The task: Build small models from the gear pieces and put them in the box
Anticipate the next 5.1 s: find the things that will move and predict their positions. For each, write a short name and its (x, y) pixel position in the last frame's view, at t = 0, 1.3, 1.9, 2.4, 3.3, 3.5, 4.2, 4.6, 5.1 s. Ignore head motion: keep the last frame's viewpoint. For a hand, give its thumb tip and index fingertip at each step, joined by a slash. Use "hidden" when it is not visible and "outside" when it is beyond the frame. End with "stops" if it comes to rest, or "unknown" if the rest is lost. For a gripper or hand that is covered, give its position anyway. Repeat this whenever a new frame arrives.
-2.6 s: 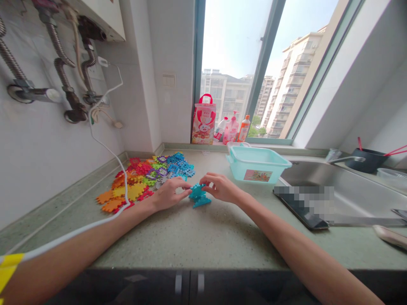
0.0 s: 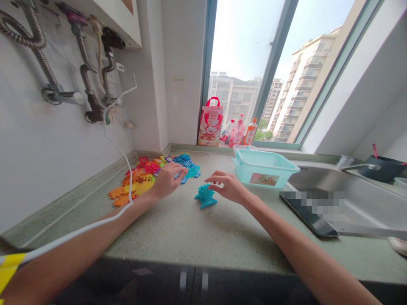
teal gear piece: (193, 172) (192, 174) (203, 185) (203, 188) hidden hidden hidden hidden hidden
teal gear piece: hidden hidden hidden hidden hidden hidden (222, 181) (213, 183) (204, 188)
left hand: (187, 172)/(188, 173) (188, 174)/(190, 176) (196, 182)/(198, 181) (199, 199)/(199, 197) (192, 193)/(198, 186) (190, 190)/(197, 181) (191, 192)/(199, 188) (192, 196)/(201, 185) (198, 204)/(204, 183)
right hand: (208, 186)/(204, 183) (209, 188)/(210, 188) (207, 182)/(204, 180) (210, 189)/(209, 189) (210, 176)/(206, 170) (204, 171)/(199, 167) (223, 185)/(221, 174) (219, 182)/(214, 179) (208, 192)/(203, 192)

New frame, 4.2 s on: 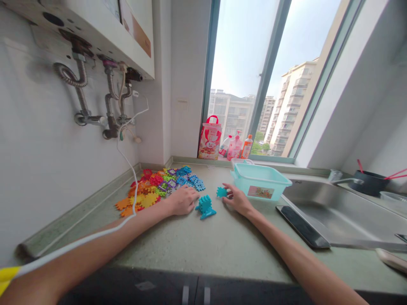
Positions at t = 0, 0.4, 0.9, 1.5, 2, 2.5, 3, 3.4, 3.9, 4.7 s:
teal gear model: (205, 208) (205, 208) (206, 207) (206, 208) (207, 207) (207, 208) (205, 207) (210, 200) (255, 168) (249, 175)
teal gear piece: (222, 192) (214, 194) (206, 199) hidden hidden hidden hidden hidden hidden hidden
left hand: (193, 203)/(200, 199) (194, 207)/(202, 196) (200, 214)/(205, 195) (201, 215)/(205, 193) (203, 215)/(206, 201) (198, 212)/(204, 194) (204, 215)/(206, 192) (200, 215)/(205, 190) (201, 214)/(205, 193) (200, 210)/(206, 196)
right hand: (223, 196)/(220, 186) (219, 193)/(215, 190) (209, 202)/(205, 203) (212, 199)/(207, 196) (209, 212)/(206, 200) (213, 208)/(218, 214) (208, 218)/(207, 206) (216, 208)/(213, 198) (255, 174)/(260, 171) (253, 176)/(256, 175)

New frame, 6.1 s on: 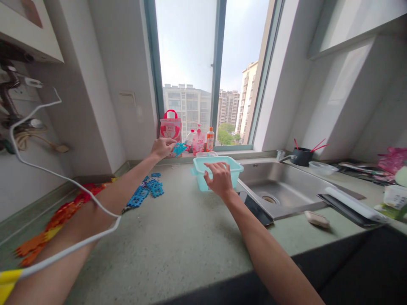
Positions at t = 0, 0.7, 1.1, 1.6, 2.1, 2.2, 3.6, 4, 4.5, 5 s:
left hand: (175, 145)/(175, 144) (160, 170)/(164, 170) (125, 194)/(131, 192) (145, 208)/(150, 200) (148, 213)/(154, 201) (148, 213)/(155, 200) (145, 216)/(157, 201) (145, 202)/(140, 198) (153, 185)/(152, 177) (147, 177)/(142, 181)
right hand: (207, 172)/(203, 164) (209, 171)/(209, 172) (183, 196)/(178, 196) (160, 199)/(161, 188) (154, 189)/(153, 181) (154, 190)/(153, 181) (168, 208)/(166, 196) (163, 216)/(160, 205) (166, 212)/(164, 200) (167, 211)/(165, 200)

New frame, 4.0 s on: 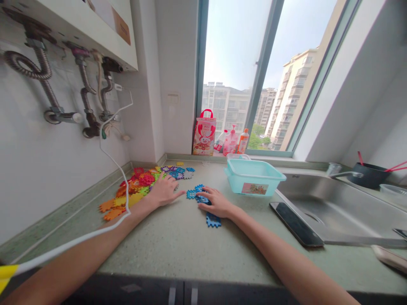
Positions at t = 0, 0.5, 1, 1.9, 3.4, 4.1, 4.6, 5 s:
blue gear model: (201, 190) hidden hidden hidden (208, 197) (214, 199) (219, 202) (216, 196)
bunch of light blue gear pieces: hidden hidden hidden hidden (191, 195) (187, 198) (189, 204) (190, 202)
left hand: (184, 191)/(178, 186) (188, 177)/(187, 170) (184, 169)/(179, 172) (208, 175)/(208, 175) (190, 200)/(192, 199) (185, 203)/(190, 192) (189, 215)/(194, 202) (191, 210)/(193, 199)
right hand: (198, 207)/(195, 196) (201, 204)/(198, 193) (202, 203)/(199, 193) (205, 193)/(206, 178) (208, 199)/(207, 194) (217, 203)/(212, 198) (220, 208)/(218, 201) (216, 203)/(213, 197)

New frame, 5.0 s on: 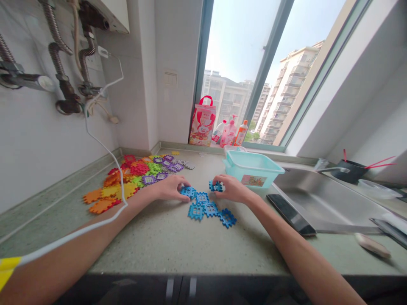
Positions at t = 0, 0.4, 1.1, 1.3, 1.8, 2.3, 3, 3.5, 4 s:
blue gear model: (216, 186) (205, 194) (211, 184) (210, 189) (214, 180) (220, 175) (201, 194) (199, 196) (198, 198)
bunch of light blue gear pieces: (188, 192) (186, 192) (195, 205) (190, 194) (198, 198) (214, 197) (192, 194) (182, 191) (199, 186)
left hand: (189, 201)/(191, 189) (188, 199)/(189, 190) (192, 214)/(196, 202) (189, 201)/(192, 192) (197, 206)/(199, 196) (214, 205)/(215, 194) (199, 207)/(193, 197) (182, 201)/(183, 190) (202, 199)/(200, 183)
right hand: (215, 194)/(212, 187) (204, 200)/(201, 194) (210, 190)/(210, 184) (209, 194)/(208, 188) (213, 186)/(213, 181) (218, 180)/(219, 174) (200, 200)/(199, 193) (201, 203)/(198, 194) (206, 195)/(208, 182)

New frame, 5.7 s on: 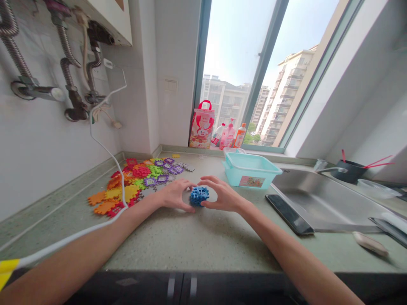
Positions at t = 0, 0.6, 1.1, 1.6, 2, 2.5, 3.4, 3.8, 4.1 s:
blue gear model: (199, 197) (198, 199) (215, 168) (254, 127) (244, 157) (241, 165) hidden hidden hidden
left hand: (194, 213)/(197, 191) (189, 211)/(194, 184) (189, 216)/(194, 185) (188, 215)/(193, 186) (189, 214)/(194, 186) (190, 213)/(194, 187) (194, 199)/(191, 182) (194, 198)/(188, 187) (168, 182)/(163, 183)
right hand: (203, 204)/(198, 187) (200, 207)/(188, 195) (215, 174)/(205, 165) (247, 134)/(244, 121) (242, 162)/(239, 157) (240, 148)/(241, 146) (201, 191)/(198, 183) stops

